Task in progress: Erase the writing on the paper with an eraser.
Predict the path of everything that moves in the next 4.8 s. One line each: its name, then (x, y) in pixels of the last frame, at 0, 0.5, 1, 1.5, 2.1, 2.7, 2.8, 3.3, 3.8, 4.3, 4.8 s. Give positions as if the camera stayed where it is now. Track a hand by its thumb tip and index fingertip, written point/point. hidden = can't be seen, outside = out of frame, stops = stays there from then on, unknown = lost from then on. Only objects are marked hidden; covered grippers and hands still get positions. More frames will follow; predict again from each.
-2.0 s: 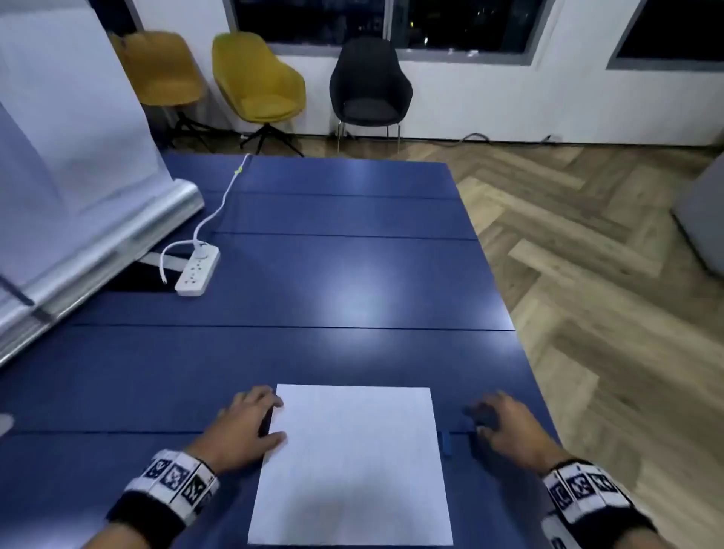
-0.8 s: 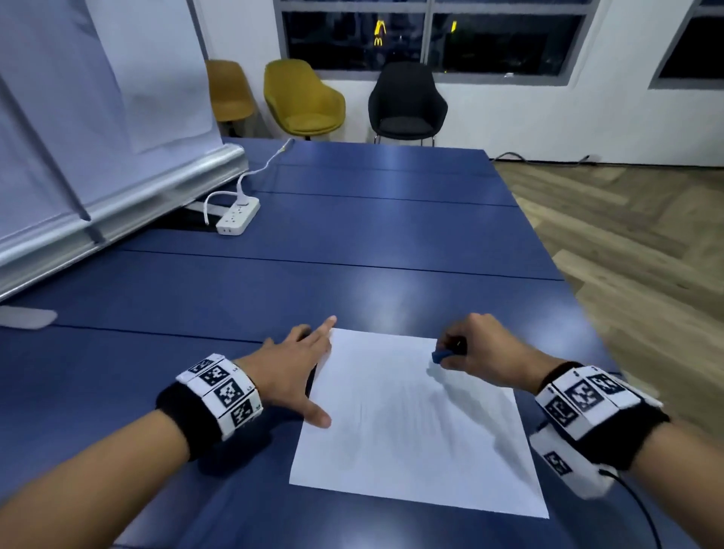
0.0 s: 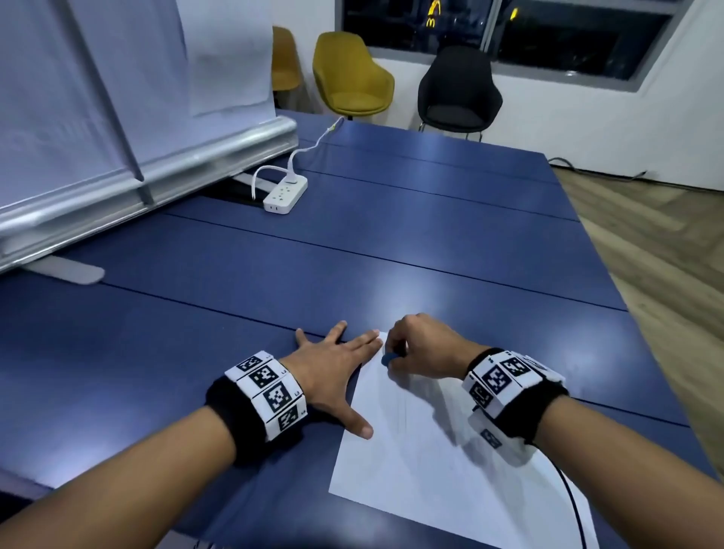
small blue eraser: (389, 359) (390, 354) (389, 428) (385, 466) (387, 444) (388, 424) (388, 439) (385, 374) (395, 406) (392, 369) (393, 457)
white sheet of paper: (458, 436) (462, 449) (464, 465) stops
left hand: (367, 439)/(380, 339) (365, 452)/(377, 348) (358, 475)/(376, 359) (355, 485)/(375, 359) (356, 484)/(377, 358) (356, 483)/(381, 362) (355, 484)/(380, 362) (357, 482)/(378, 356) (355, 483)/(380, 362) (356, 483)/(382, 361) (356, 483)/(385, 367)
right hand: (391, 365)/(391, 362) (389, 360)/(393, 359) (398, 442)/(392, 435) (394, 484)/(397, 474) (382, 379)/(392, 376) (399, 436)/(395, 428) (397, 453)/(396, 445) (386, 382)/(391, 377) (403, 417)/(399, 412) (396, 378)/(400, 371) (400, 465)/(399, 455)

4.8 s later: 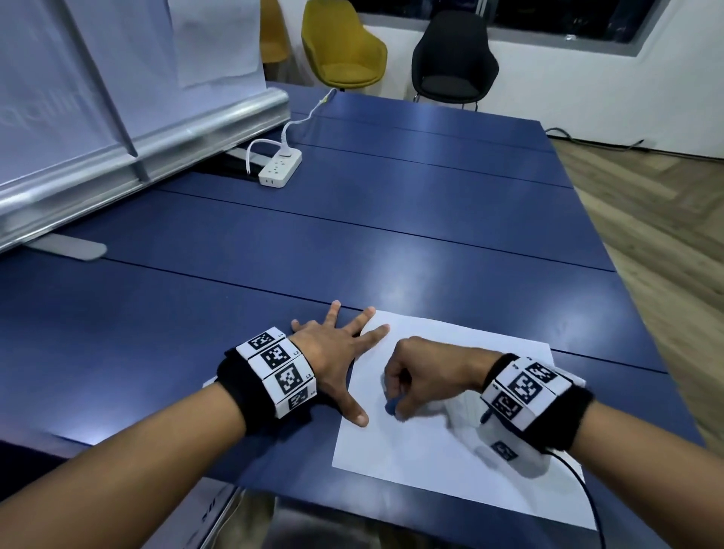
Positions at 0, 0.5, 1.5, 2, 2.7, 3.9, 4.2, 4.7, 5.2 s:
small blue eraser: (393, 405) (390, 417) (398, 366) (400, 392) (402, 349) (397, 343) (395, 348) (392, 353) (400, 340)
right hand: (400, 413)/(398, 404) (397, 425)/(397, 416) (405, 382)/(404, 372) (406, 401)/(406, 393) (407, 361)/(409, 353) (399, 345)/(399, 337) (396, 350)/(397, 346) (395, 354)/(394, 351) (401, 343)/(405, 339)

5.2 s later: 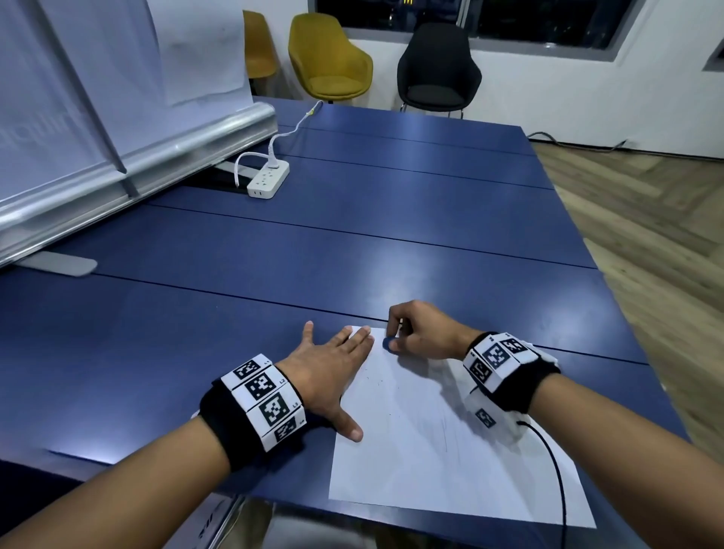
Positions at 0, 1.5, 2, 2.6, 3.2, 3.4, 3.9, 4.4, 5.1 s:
small blue eraser: (388, 343) (395, 383) (397, 391) (393, 408) (396, 347) (403, 381) (400, 349) (394, 412) (389, 402)
left hand: (359, 437)/(370, 333) (354, 439)/(377, 338) (353, 436)/(380, 339) (353, 437)/(382, 340) (354, 436)/(376, 333) (354, 437)/(385, 339) stops
right hand: (389, 345)/(392, 342) (398, 384)/(398, 382) (400, 395)/(404, 391) (401, 410)/(402, 407) (400, 351)/(399, 347) (408, 383)/(407, 380) (401, 348)/(403, 346) (397, 413)/(396, 410) (393, 404)/(395, 402)

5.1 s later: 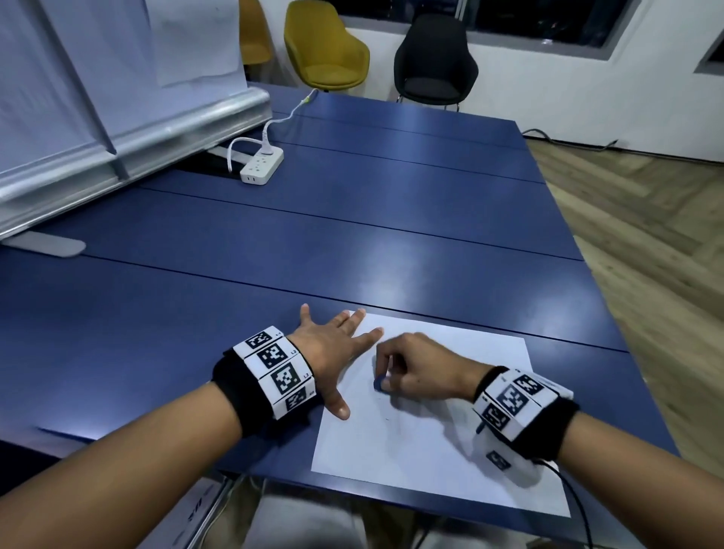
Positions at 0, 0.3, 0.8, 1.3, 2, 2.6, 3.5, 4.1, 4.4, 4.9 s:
small blue eraser: (379, 384) (388, 393) (401, 440) (403, 429) (395, 368) (391, 340) (401, 360) (400, 407) (402, 409) (406, 384)
left hand: (339, 417)/(378, 326) (340, 417)/(379, 325) (338, 417)/(378, 326) (366, 430)/(379, 327) (362, 440)/(371, 322) stops
right hand: (382, 386)/(385, 384) (390, 395)/(393, 393) (402, 444)/(403, 440) (405, 432)/(409, 431) (394, 366)/(405, 367) (389, 340)/(396, 339) (402, 367)/(411, 359) (405, 414)/(411, 405) (407, 416)/(413, 408) (410, 387)/(415, 384)

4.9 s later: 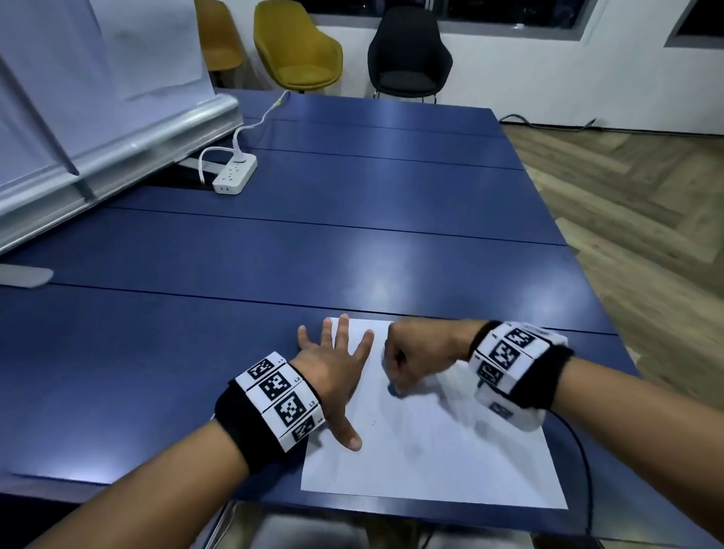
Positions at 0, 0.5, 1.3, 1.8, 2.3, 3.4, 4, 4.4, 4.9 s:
small blue eraser: (394, 389) (392, 382) (378, 364) (395, 347) (402, 397) (461, 426) (489, 462) stops
left hand: (349, 449)/(365, 328) (349, 449)/(365, 328) (350, 450)/(364, 326) (349, 451)/(373, 331) (346, 448)/(377, 329) (351, 450)/(375, 330) (469, 483)/(435, 438) (427, 468)/(392, 416) (319, 372)/(273, 327)
right hand: (398, 392)/(403, 388) (398, 392)/(403, 385) (385, 371)/(385, 367) (401, 353)/(406, 352) (409, 403)/(413, 396) (451, 428)/(457, 428) (474, 463)/(465, 419) (475, 467)/(468, 431) (473, 472)/(476, 462)

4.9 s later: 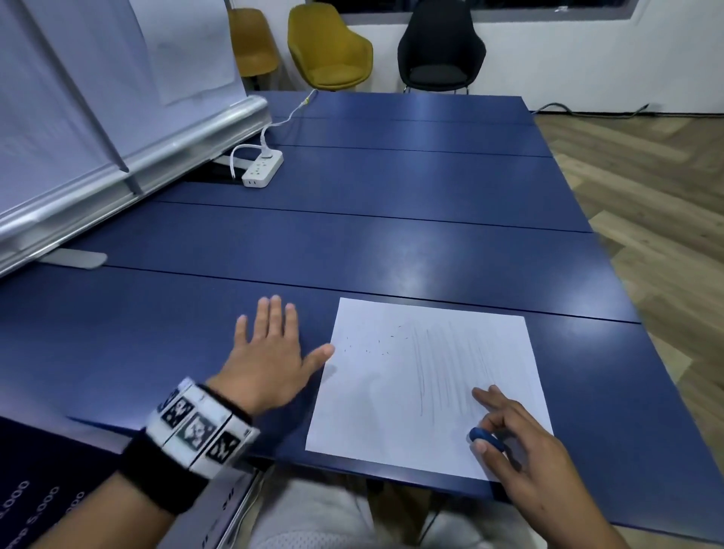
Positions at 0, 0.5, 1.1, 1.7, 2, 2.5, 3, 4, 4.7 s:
small blue eraser: (485, 438) (484, 438) (484, 438) (453, 348) (417, 316) (412, 334) (411, 327) (421, 359) (424, 394)
left hand: (326, 345)/(287, 304) (431, 385)/(423, 335) (375, 363)/(356, 318) (394, 393)/(395, 313) (393, 406)/(396, 311) (396, 405)/(398, 309) (395, 405)/(409, 313) stops
right hand: (470, 446)/(472, 435) (473, 444)/(473, 429) (471, 445)/(477, 436) (449, 350)/(457, 353) (419, 319)/(419, 319) (416, 338)/(416, 340) (413, 332)/(417, 331) (423, 363)/(420, 364) (427, 403)/(429, 401)

